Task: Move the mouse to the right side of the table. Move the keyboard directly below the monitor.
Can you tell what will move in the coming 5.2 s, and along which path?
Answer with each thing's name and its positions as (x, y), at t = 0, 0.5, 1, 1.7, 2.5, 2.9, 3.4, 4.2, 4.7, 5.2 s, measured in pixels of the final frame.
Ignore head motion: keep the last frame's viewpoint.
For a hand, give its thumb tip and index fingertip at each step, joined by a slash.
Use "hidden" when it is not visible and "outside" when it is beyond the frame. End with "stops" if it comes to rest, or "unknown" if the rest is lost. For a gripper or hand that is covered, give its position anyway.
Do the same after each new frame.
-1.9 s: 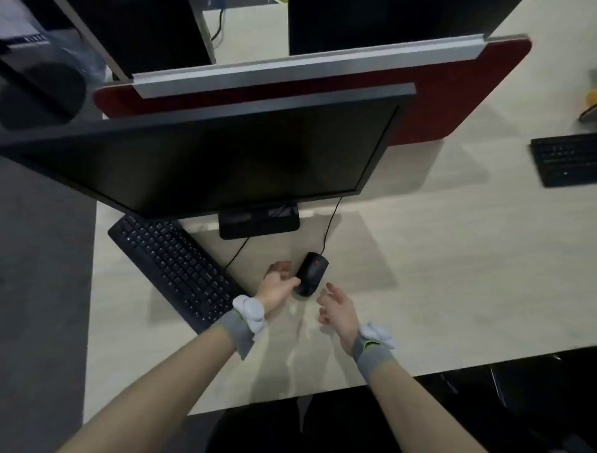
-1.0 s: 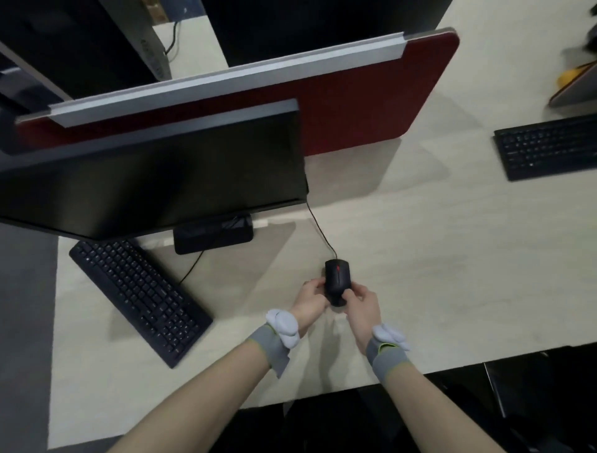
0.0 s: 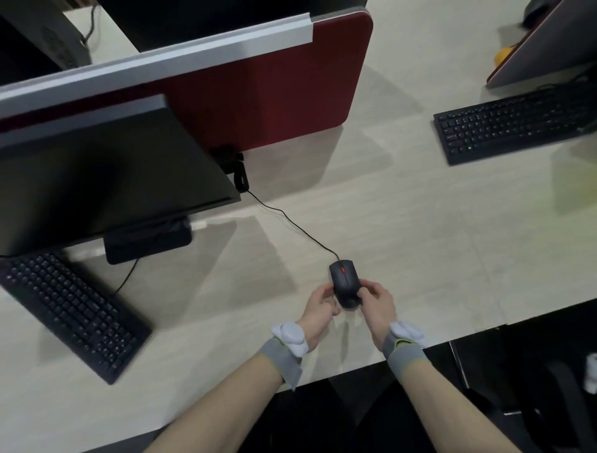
black wired keyboard: (71, 312) (71, 312) (71, 312) (71, 312) (74, 305) (74, 304) (84, 327) (109, 348) (143, 359) (153, 368)
left hand: (334, 316)/(337, 287) (336, 313)/(338, 291) (312, 320)/(316, 304) (84, 311)/(93, 301) (38, 269)/outside (16, 261)/outside outside (2, 293)/(17, 324) (35, 337)/(45, 341) (49, 346)/(50, 346)
right hand: (360, 295)/(353, 283) (366, 301)/(361, 290) (349, 330)/(344, 332) (199, 369)/(195, 373) (121, 364)/(138, 338) (117, 362)/(127, 342) (141, 367)/(164, 349) (204, 341)/(205, 347) (217, 323)/(221, 332) (224, 334)/(226, 341)

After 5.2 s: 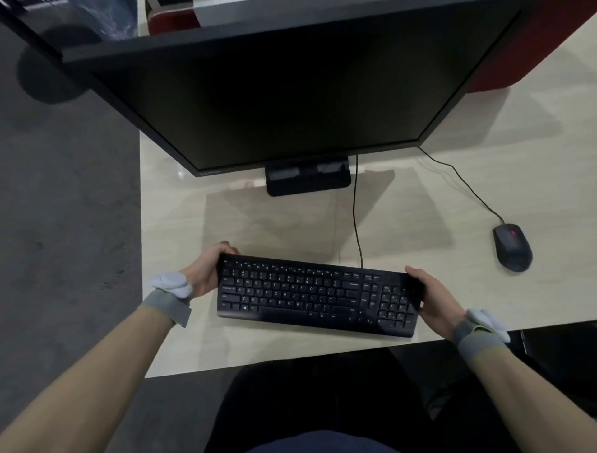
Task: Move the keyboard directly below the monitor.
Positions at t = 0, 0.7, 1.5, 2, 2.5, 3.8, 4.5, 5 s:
black wired keyboard: (318, 295) (320, 299) (316, 313) (318, 311) (315, 307) (316, 283) (314, 259) (314, 258)
left hand: (234, 257)/(234, 257) (242, 261)/(247, 267) (235, 276)/(235, 279) (240, 264)/(231, 269) (234, 259)/(235, 266) (212, 249)/(222, 254) (225, 242)/(220, 244) (241, 285)/(227, 270)
right hand: (402, 271)/(399, 278) (394, 273)/(396, 287) (400, 299)/(399, 304) (400, 300)/(397, 306) (403, 293)/(401, 295) (403, 262)/(405, 264) (394, 240)/(390, 223) (402, 265)/(401, 253)

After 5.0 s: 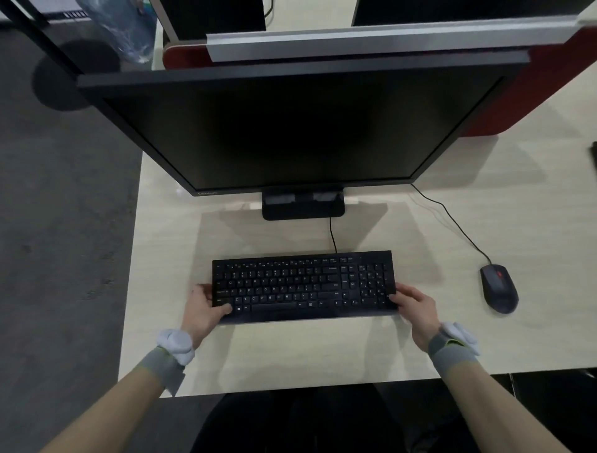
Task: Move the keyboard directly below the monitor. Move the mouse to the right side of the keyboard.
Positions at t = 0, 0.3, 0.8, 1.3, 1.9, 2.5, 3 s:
black wired keyboard: (304, 287) (306, 276) (310, 274) stops
left hand: (229, 309)/(216, 293) (233, 296)/(219, 280) (238, 298)/(224, 279) (236, 292)/(225, 275) (244, 283)/(228, 275) (314, 289)/(294, 286) (348, 297)/(325, 290)
right hand: (391, 301)/(391, 288) (388, 294)/(388, 275) (391, 296)/(391, 269) (392, 302)/(387, 269) (398, 303)/(395, 269) (501, 293)/(517, 284) (496, 300)/(508, 293)

